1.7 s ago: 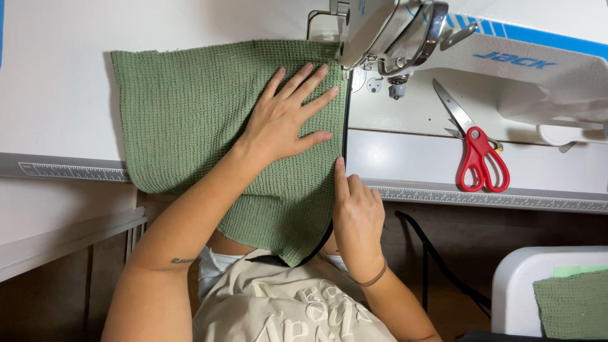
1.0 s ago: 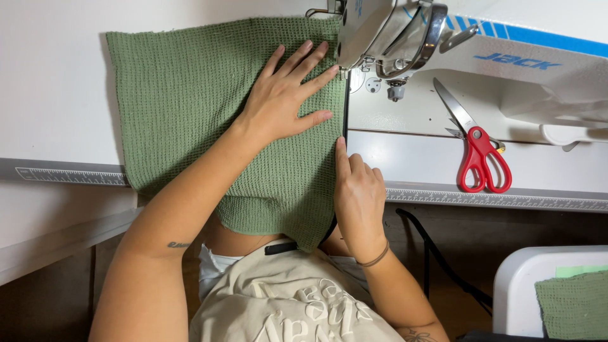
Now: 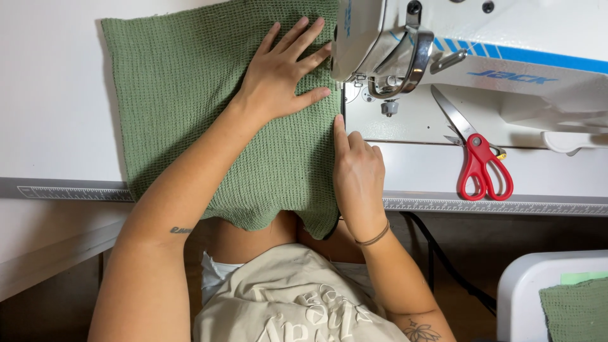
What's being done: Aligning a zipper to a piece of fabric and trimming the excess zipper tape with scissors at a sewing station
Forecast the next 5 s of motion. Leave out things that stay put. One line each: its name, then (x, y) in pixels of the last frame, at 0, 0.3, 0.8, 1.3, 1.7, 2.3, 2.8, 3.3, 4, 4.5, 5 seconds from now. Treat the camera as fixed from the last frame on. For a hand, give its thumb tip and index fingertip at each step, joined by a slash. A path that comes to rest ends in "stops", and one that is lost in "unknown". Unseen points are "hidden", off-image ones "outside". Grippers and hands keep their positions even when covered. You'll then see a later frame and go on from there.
green waffle-knit fabric: (226, 106) (226, 103) (228, 96) (226, 100) (224, 109) (225, 114) (227, 107) (229, 106) (226, 98) (222, 99) (221, 92)
black zipper tape: (343, 116) (342, 108) (340, 102) (342, 114) (342, 124) (338, 131) (343, 129) (344, 131) (343, 121) (341, 114) (341, 108)
left hand: (330, 92)/(333, 45) (330, 81)/(334, 32) (332, 65)/(335, 14) (323, 140)/(316, 103) (281, 166)/(257, 130) (175, 133)/(139, 104) (342, 144)/(343, 108) (345, 152)/(343, 110) (343, 136)/(341, 93) (335, 126)/(331, 87) (334, 112)/(333, 74)
right hand: (352, 152)/(340, 118) (351, 142)/(339, 107) (349, 123)/(341, 93) (379, 95)/(383, 79) (331, 171)/(349, 169) (342, 201)/(338, 182) (350, 204)/(338, 181) (352, 210)/(339, 182) (349, 194)/(338, 166) (345, 182)/(338, 152) (345, 169)/(337, 139)

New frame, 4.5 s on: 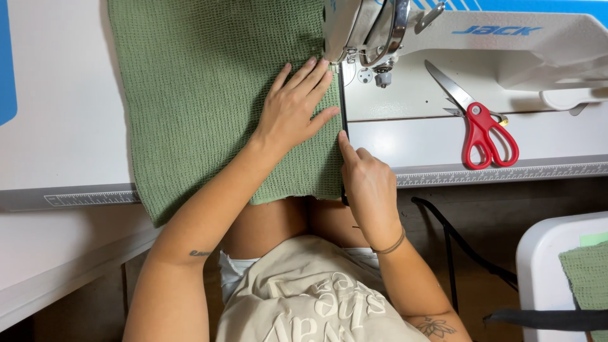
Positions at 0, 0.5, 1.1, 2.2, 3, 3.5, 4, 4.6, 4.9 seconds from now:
green waffle-knit fabric: (228, 93) (227, 87) (224, 76) (224, 53) (223, 53) (226, 56) (229, 59) stops
black zipper tape: (342, 97) (342, 91) (339, 86) (339, 150) (340, 105) (346, 107) (346, 112) stops
left hand: (337, 108)/(330, 71) (336, 95)/(330, 59) (334, 81)/(329, 48) (318, 54)/(324, 20) (324, 140)/(338, 116) (325, 153)/(341, 129) (328, 149)/(346, 132) (329, 151)/(342, 137) (336, 140)/(344, 131)
right hand: (353, 162)/(343, 134) (351, 149)/(340, 121) (350, 136)/(339, 106) (348, 108)/(337, 78) (348, 136)/(339, 127) (355, 151)/(339, 141) (362, 166)/(345, 151) (340, 177)/(331, 159) (351, 170)/(343, 168)

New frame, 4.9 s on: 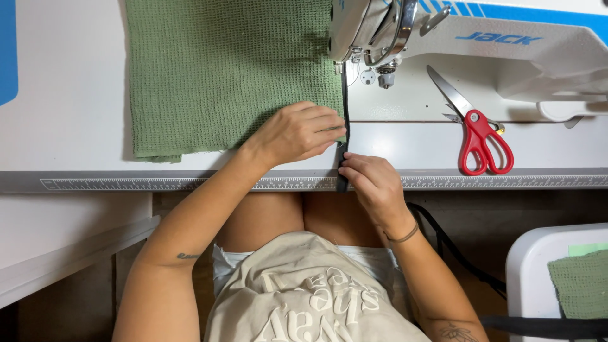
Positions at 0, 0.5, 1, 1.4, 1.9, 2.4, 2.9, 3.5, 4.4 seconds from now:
green waffle-knit fabric: (232, 57) (235, 58) (238, 58) (236, 59) (237, 61) (234, 61) (233, 60) (238, 54) (235, 45)
left hand: (335, 142)/(343, 133) (346, 133)/(343, 132) (342, 136)/(336, 140) (346, 147)/(340, 142) (328, 149)/(338, 145) (318, 136)/(334, 126) (313, 135)/(326, 110) (327, 132)/(345, 108) (323, 106)/(336, 78)
right hand: (348, 171)/(340, 169) (360, 172)/(349, 171) (346, 169)/(343, 170) (344, 175)/(339, 169) (356, 152)/(345, 145) (353, 154)/(337, 145) (350, 154)/(338, 144) (352, 152)/(342, 141) (359, 132)/(341, 115)

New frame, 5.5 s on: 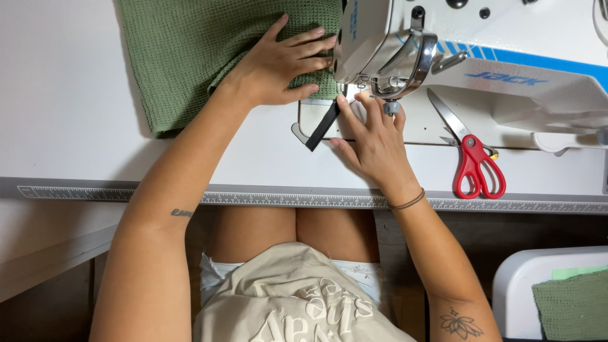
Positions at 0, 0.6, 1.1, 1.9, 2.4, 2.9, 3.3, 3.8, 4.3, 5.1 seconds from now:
green waffle-knit fabric: (223, 36) (223, 20) (219, 20) (222, 22) (214, 8) outside outside outside (184, 25) (130, 89)
black zipper tape: (332, 114) (330, 104) (330, 104) (330, 104) (330, 97) outside outside (309, 12) (296, 55) (241, 97)
red-handled scissors: (471, 146) (471, 146) (471, 146) (471, 146) (470, 147) (407, 183) (354, 178) (333, 147) (407, 164) (457, 145)
left hand: (317, 88)/(329, 64) (317, 77)/(328, 51) (318, 73)/(331, 43) (318, 75)/(335, 47) (319, 70)/(327, 52) (324, 75)/(324, 71) (284, 67)/(283, 80) (277, 79)/(276, 89) (240, 164)/(242, 174) (195, 143)/(156, 103)
right hand: (332, 138)/(340, 98) (517, 160)/(534, 134) (527, 192)/(538, 136) (529, 179)/(523, 136) (472, 181)/(484, 163) (391, 220)/(413, 215) (360, 189)/(356, 219) (331, 165)/(342, 194) (408, 199)/(428, 194) (260, 154)/(260, 122)

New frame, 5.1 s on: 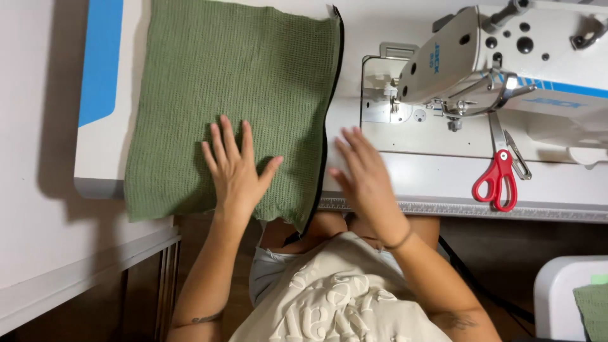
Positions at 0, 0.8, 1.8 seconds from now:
green waffle-knit fabric: (236, 112) (242, 110) (248, 98)
black zipper tape: (326, 119) (340, 114) (333, 103)
left hand: (282, 156)/(251, 123) (305, 121)/(288, 91) (243, 153)/(198, 120)
right hand: (338, 165)/(342, 139) (322, 164)/(343, 127) (294, 24)/outside

